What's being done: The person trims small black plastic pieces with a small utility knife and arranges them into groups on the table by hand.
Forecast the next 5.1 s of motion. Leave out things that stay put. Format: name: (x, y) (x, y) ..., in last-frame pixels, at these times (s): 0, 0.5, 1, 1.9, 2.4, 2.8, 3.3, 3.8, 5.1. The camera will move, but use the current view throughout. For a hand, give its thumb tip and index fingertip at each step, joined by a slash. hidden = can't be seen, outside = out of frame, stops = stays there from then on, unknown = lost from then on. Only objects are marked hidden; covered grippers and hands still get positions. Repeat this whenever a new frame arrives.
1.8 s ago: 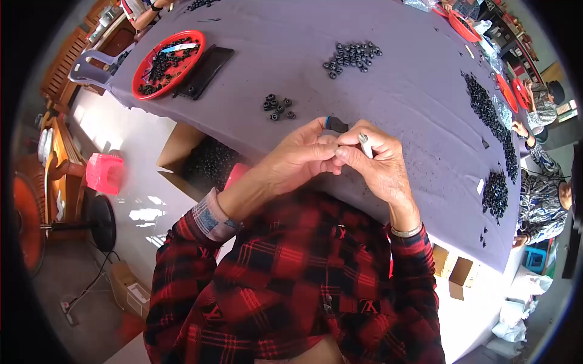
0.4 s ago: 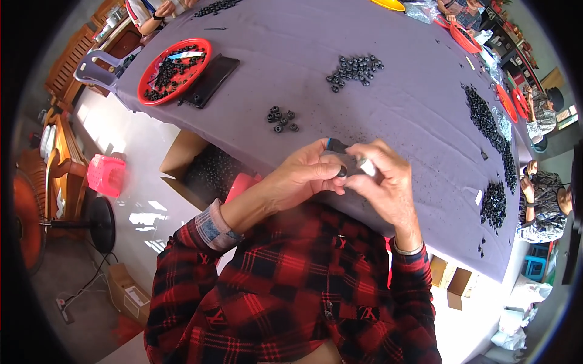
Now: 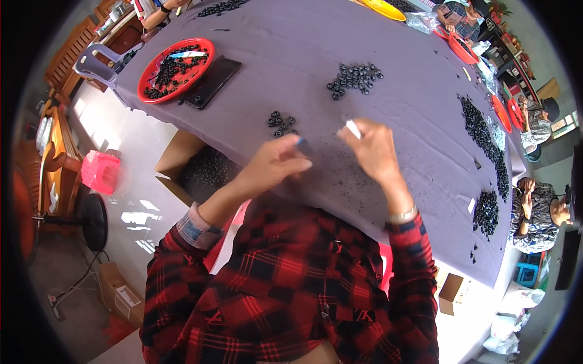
small white and blue utility knife: (354, 130) (343, 97) (354, 168) (372, 162) (352, 169) (366, 151) (354, 172) (364, 98) (357, 193)
small black plastic piece: hidden hidden (341, 157) (339, 162) (335, 158) (347, 193) (333, 169) hidden hidden
left hand: (308, 165)/(307, 151) (284, 127)/(280, 114) (336, 153)/(336, 141) (334, 157)/(340, 148) (329, 148)/(332, 147) (343, 179)/(346, 177) (334, 161)/(337, 159) (289, 154)/(284, 148) (339, 175)/(343, 161)
right hand: (344, 131)/(353, 135) (335, 99)/(343, 95) (343, 163)/(346, 153) (347, 162)/(346, 158) (340, 171)/(343, 156) (361, 146)/(361, 138) (334, 169)/(337, 166) (355, 100)/(364, 101) (340, 187)/(346, 172)

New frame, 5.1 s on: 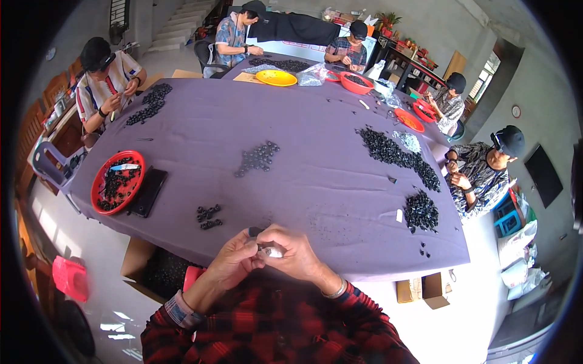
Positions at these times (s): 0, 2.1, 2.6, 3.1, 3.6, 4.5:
small white and blue utility knife: (273, 252) (273, 242) (280, 241) (261, 172) (250, 170) (271, 245)
left hand: (257, 243)/(258, 232) (253, 236)/(254, 220) (259, 242)/(255, 223) (230, 240)/(223, 230) (218, 227)/(210, 217) (253, 233)/(254, 229)
right hand: (260, 252)/(258, 240) (264, 247)/(266, 236) (272, 246)/(268, 235) (253, 179)/(260, 177) (242, 180)/(250, 174) (258, 245)/(262, 237)

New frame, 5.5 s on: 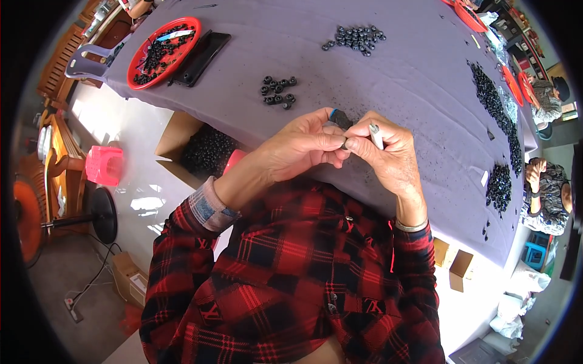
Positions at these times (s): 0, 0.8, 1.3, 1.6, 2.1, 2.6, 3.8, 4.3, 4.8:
small white and blue utility knife: (376, 137) (349, 137) (371, 138) (363, 135) (331, 45) (341, 50) (374, 124) (355, 140) (367, 122)
small black plastic piece: (344, 143) (341, 130) (342, 138) (336, 148) hidden hidden hidden hidden hidden
small black plastic piece: hidden hidden hidden hidden hidden hidden (343, 130) (340, 125) (349, 159)
left hand: (341, 136)/(342, 121) (333, 127)/(339, 111) (339, 133)/(341, 123) (333, 139)/(335, 129) (288, 109)/(280, 98) (301, 107)/(294, 93) (337, 126)/(345, 106) (332, 121)/(339, 98) (344, 146)/(347, 120)
right hand: (346, 144)/(347, 140) (344, 144)/(347, 132) (353, 140)/(359, 126) (336, 137)/(342, 135) (328, 53)/(327, 45) (338, 59)/(340, 52) (346, 120)/(338, 122) (341, 143)/(348, 127) (363, 118)/(358, 116)

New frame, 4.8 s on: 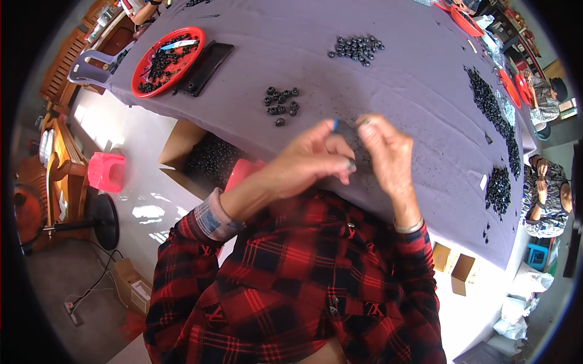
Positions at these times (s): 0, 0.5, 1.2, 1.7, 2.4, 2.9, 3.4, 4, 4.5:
small white and blue utility knife: (367, 131) (358, 146) (368, 63) (362, 142) (371, 144) (357, 147) (360, 150) (349, 150) (365, 128)
small black plastic piece: (351, 167) (335, 152) hidden hidden hidden hidden hidden hidden hidden
small black plastic piece: hidden hidden hidden (347, 139) (345, 142) (341, 132) (344, 137) (340, 142) (357, 168)
left hand: (345, 154)/(348, 129) (331, 143)/(333, 125) (300, 118)/(293, 106) (341, 130)/(341, 116) (340, 137)/(340, 124) (337, 128)/(337, 115) (337, 131)/(339, 119) (335, 134)/(333, 129) (351, 156)/(352, 141)
right hand: (363, 127)/(359, 125) (337, 143)/(339, 144) (360, 70)/(370, 67) (339, 144)/(349, 130) (341, 148)/(349, 142) (347, 150)/(350, 136) (347, 152)/(351, 139) (345, 155)/(346, 144) (362, 126)/(360, 125)

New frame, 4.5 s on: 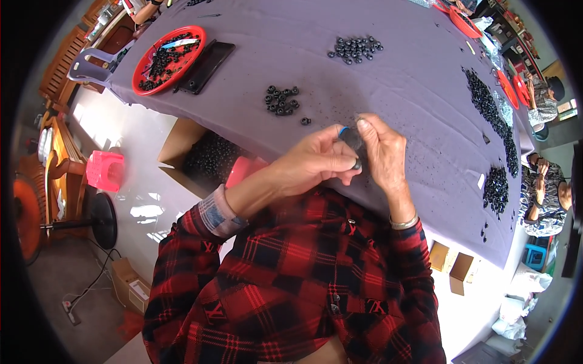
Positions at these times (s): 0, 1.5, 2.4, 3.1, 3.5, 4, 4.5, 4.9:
small white and blue utility knife: (363, 126) (354, 74) (376, 147) (361, 145) (355, 142) (367, 151) (365, 65) (349, 64)
small black plastic piece: hidden (332, 75) (348, 141) (345, 131) (342, 133) (349, 149) hidden hidden
left hand: (349, 153)/(350, 138) (306, 105)/(302, 93) (342, 136)/(346, 121) (337, 124)/(341, 118) (336, 127)/(341, 120) (344, 144)/(345, 135) (317, 133)/(319, 122) (308, 116)/(305, 101)
right hand: (361, 124)/(359, 123) (336, 79)/(335, 73) (342, 148)/(346, 136) (348, 146)/(354, 133) (346, 148)/(351, 132) (349, 149)/(352, 140) (356, 71)/(362, 66) (344, 73)/(350, 67)

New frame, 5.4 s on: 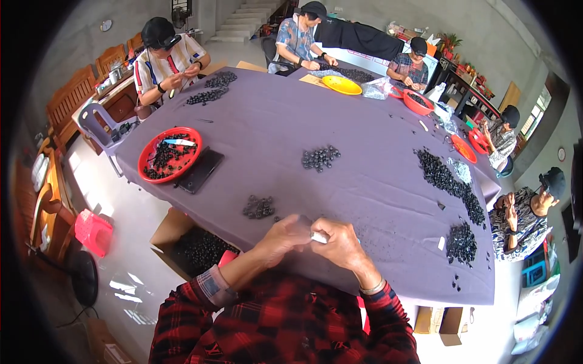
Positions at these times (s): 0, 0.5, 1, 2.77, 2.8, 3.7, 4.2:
small white and blue utility knife: (319, 238) (324, 237) (325, 234) (324, 227) (328, 223) (324, 164) (312, 162)
left hand: (309, 236)/(307, 225) (309, 235)/(308, 224) (301, 232)/(303, 220) (301, 224)/(304, 217) (301, 226)/(305, 217) (272, 223)/(268, 213) (281, 214)/(273, 204)
right hand: (316, 239)/(316, 232) (312, 241)/(313, 232) (306, 238)/(309, 234) (316, 232)/(318, 221) (318, 230)/(320, 218) (316, 170)/(322, 167) (310, 170)/(313, 166)

